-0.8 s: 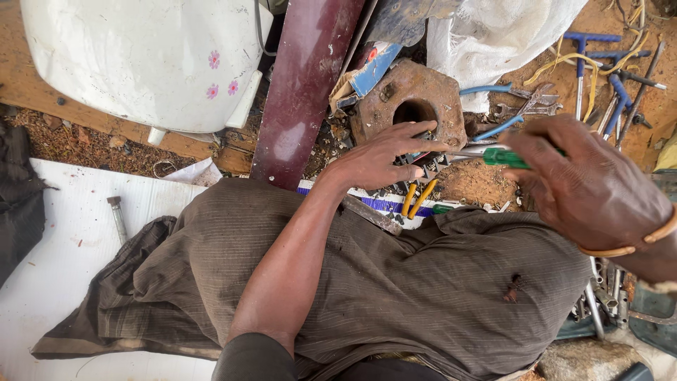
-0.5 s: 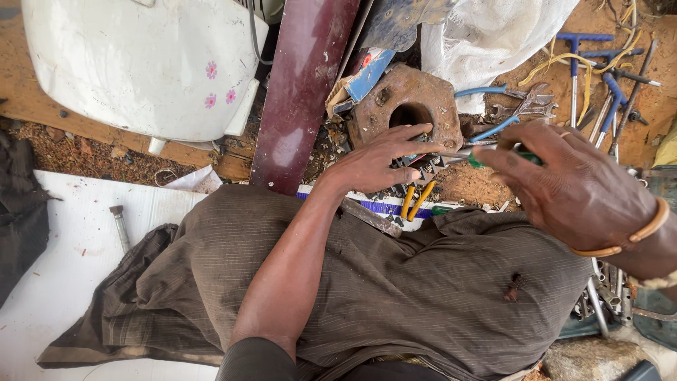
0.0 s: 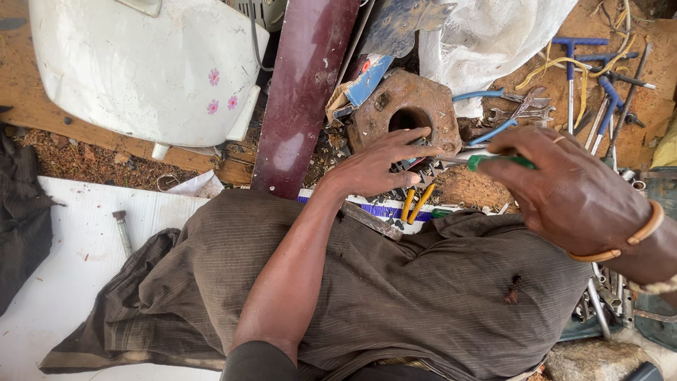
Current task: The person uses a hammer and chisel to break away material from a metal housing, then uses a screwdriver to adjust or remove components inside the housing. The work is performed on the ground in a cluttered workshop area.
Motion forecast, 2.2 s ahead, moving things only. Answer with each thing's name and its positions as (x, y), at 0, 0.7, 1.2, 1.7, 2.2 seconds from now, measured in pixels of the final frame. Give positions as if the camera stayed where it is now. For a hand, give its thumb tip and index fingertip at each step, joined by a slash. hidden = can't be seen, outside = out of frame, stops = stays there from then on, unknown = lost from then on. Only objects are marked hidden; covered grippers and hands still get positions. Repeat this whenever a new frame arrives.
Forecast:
green-handled screwdriver: (487, 163) (486, 167) (492, 177) stops
left hand: (420, 188)/(438, 152) (413, 212)/(438, 150) stops
right hand: (499, 183)/(492, 154) (510, 187)/(488, 161) (497, 197)/(509, 174) (503, 201)/(509, 171) (506, 201)/(510, 167)

